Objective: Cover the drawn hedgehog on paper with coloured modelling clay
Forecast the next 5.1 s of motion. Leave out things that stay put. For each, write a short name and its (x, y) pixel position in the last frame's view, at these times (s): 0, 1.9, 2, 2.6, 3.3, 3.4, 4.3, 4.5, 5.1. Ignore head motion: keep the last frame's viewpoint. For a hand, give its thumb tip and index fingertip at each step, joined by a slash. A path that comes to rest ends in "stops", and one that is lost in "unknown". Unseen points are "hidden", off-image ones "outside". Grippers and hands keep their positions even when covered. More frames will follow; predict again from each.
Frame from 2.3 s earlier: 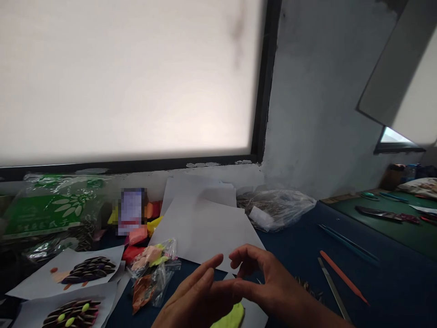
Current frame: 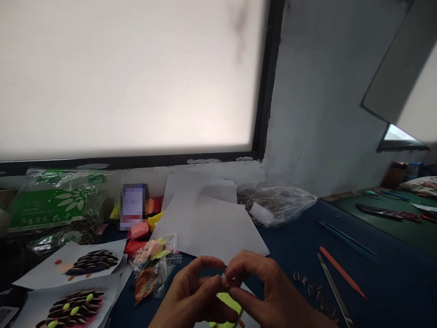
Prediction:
small brown clay piece: (224, 277) hidden hidden hidden hidden hidden (235, 297) (239, 327) outside
left hand: (230, 271)/(225, 268) (226, 279)/(228, 292) unknown
right hand: (228, 287)/(228, 289) (230, 290)/(229, 275) (231, 294)/(228, 274) (234, 296)/(228, 269) (228, 290)/(227, 273) (227, 292)/(226, 277) (238, 301)/(237, 310) (246, 326)/outside outside

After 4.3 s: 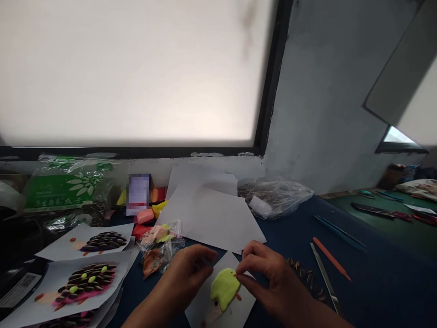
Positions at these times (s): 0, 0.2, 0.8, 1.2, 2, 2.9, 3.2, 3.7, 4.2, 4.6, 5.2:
small brown clay piece: (235, 273) (237, 299) (230, 309) hidden hidden hidden (228, 308) stops
left hand: (212, 270)/(219, 258) (196, 297)/(215, 261) outside/(223, 271) outside/(223, 271) outside/(222, 275) outside/(223, 273) outside/(222, 272) outside/(223, 273) outside/(223, 273) outside/(223, 273) outside/(223, 273)
right hand: (238, 277)/(236, 283) (243, 298)/(240, 306) (239, 308)/(236, 319) (236, 307)/(235, 320) (234, 307)/(231, 317) (236, 309)/(231, 320) (240, 317)/(227, 313) (239, 316)/(226, 311) (241, 324)/(227, 310) (240, 319)/(229, 312) (238, 324)/(226, 311)

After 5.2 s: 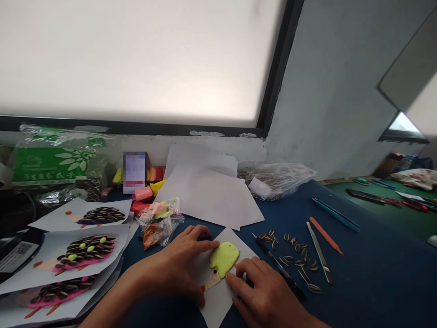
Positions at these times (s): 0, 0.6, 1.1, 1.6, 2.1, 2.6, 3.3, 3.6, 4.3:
small brown clay piece: (227, 275) (227, 275) (230, 275) (235, 276) (236, 281) (238, 287) (237, 288) (232, 278) hidden
left hand: (201, 306)/(223, 246) (200, 306)/(222, 245) (200, 307)/(221, 245) (226, 289)/(239, 271) (231, 279)/(235, 284) (232, 288)/(238, 290) (231, 295)/(237, 294) (207, 284)/(223, 247) (212, 315)/(228, 248)
right hand: (237, 289)/(225, 278) (239, 290)/(226, 276) (242, 288)/(229, 282) (239, 280)/(238, 282) (243, 277)/(237, 274) (242, 284)/(236, 288) (244, 285)/(237, 290) (241, 272)/(235, 281) (236, 274)/(232, 284)

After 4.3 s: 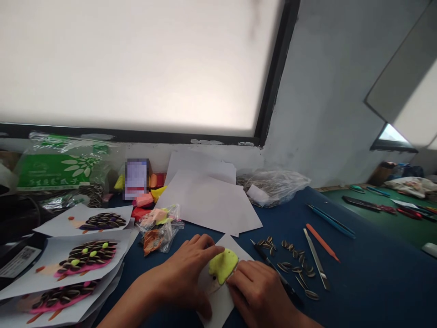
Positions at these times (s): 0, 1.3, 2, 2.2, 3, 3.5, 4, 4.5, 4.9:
small brown clay piece: hidden hidden hidden hidden hidden (227, 282) (228, 287) (228, 292) (228, 292)
left hand: (211, 322)/(227, 254) (210, 321)/(228, 258) (199, 305)/(231, 283) (198, 302)/(236, 289) (201, 311)/(234, 294) (210, 317)/(224, 254) (209, 321)/(223, 256) (201, 280)/(213, 240) (181, 265)/(187, 268)
right hand: (235, 280)/(231, 291) (232, 284)/(230, 293) (237, 286)/(228, 288) (237, 285)/(229, 289) (239, 291)/(231, 295) (240, 291)/(225, 281) (238, 289)/(225, 279) (255, 268)/(237, 257) (252, 259)/(242, 261)

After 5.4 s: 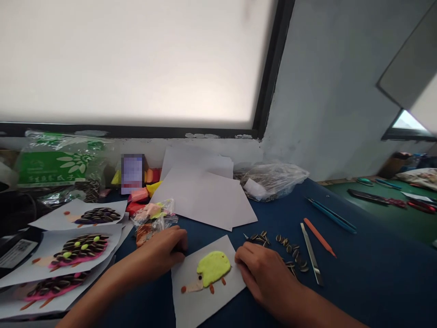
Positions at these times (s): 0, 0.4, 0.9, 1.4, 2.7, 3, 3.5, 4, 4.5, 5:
left hand: (177, 254)/(181, 253) (179, 255)/(181, 257) (179, 255)/(182, 257) (179, 255)/(182, 256) (179, 261)/(180, 263) (181, 250)/(179, 255) (183, 270)/(203, 235) (182, 298)/(209, 236) stops
right hand: (243, 263)/(236, 269) (246, 261)/(237, 267) (231, 290)/(215, 290) (229, 302)/(209, 293) (242, 268)/(222, 253) (243, 271)/(225, 273) (239, 275)/(219, 277) (237, 279)/(217, 280) (232, 287)/(215, 289) (240, 282)/(228, 295)

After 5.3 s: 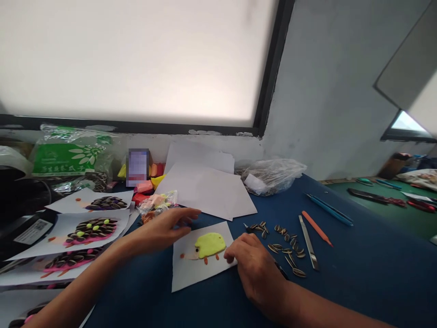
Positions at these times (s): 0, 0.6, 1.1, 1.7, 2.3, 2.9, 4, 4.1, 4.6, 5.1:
small clear bag of brown clay: (148, 216) (148, 216) (148, 216) (148, 216) (148, 216) (148, 216) (184, 218) (189, 220) (190, 222) (197, 234)
left hand: (191, 229)/(202, 215) (189, 220)/(195, 224) (188, 221)/(195, 225) (189, 221)/(194, 225) (189, 217)/(196, 221) (174, 208)/(192, 205) (188, 204)/(185, 203) (196, 203)/(197, 200) (197, 185)/(191, 202) (197, 218)/(191, 221)
right hand: (240, 256)/(224, 260) (238, 253)/(220, 236) (223, 259)/(218, 238) (223, 256)/(218, 238) (226, 254)/(221, 234) (229, 243)/(226, 225) (205, 227)/(204, 215) (194, 216)/(191, 220) (200, 209)/(190, 233) (201, 208)/(200, 214)

